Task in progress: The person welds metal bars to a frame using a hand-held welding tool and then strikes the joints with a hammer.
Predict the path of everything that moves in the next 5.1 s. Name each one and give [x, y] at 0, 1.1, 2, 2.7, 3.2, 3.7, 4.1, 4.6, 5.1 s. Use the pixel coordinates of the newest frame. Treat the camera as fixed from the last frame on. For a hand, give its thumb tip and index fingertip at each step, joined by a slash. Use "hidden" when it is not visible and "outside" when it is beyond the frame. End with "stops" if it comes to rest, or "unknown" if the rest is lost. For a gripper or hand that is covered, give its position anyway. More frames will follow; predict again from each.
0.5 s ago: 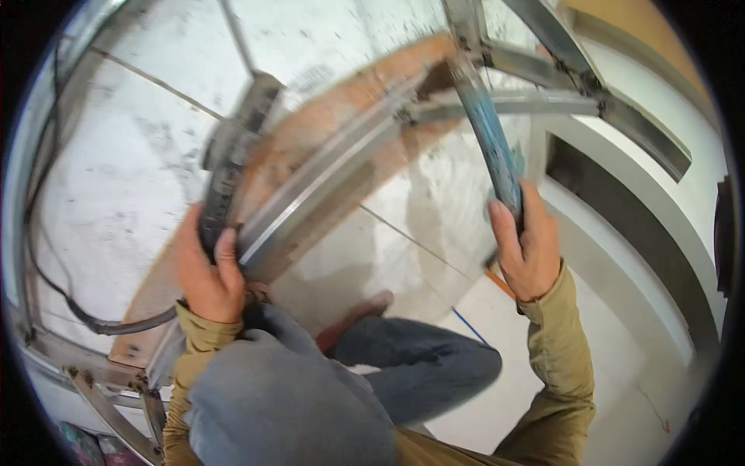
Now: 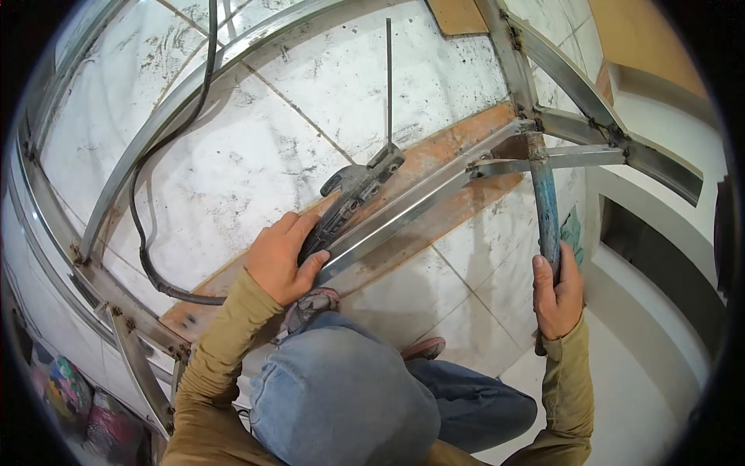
hammer with blue handle: [544, 204] [567, 194] [546, 188] [556, 188] [534, 211] [517, 221] [502, 237] [625, 246] [650, 220]
left hand: [323, 256]/[313, 212] [330, 448]/outside [234, 349]/[230, 360] [270, 358]/[257, 379] [297, 372]/[281, 385] [284, 440]/[316, 456] outside outside [385, 451]/outside
right hand: [539, 256]/[546, 243] [552, 250]/[560, 236] [545, 244]/[554, 232] [539, 246]/[545, 234] [528, 267]/[540, 246] [512, 269]/[525, 247] [501, 286]/[516, 264] [595, 282]/[603, 275] [632, 253]/[643, 247]

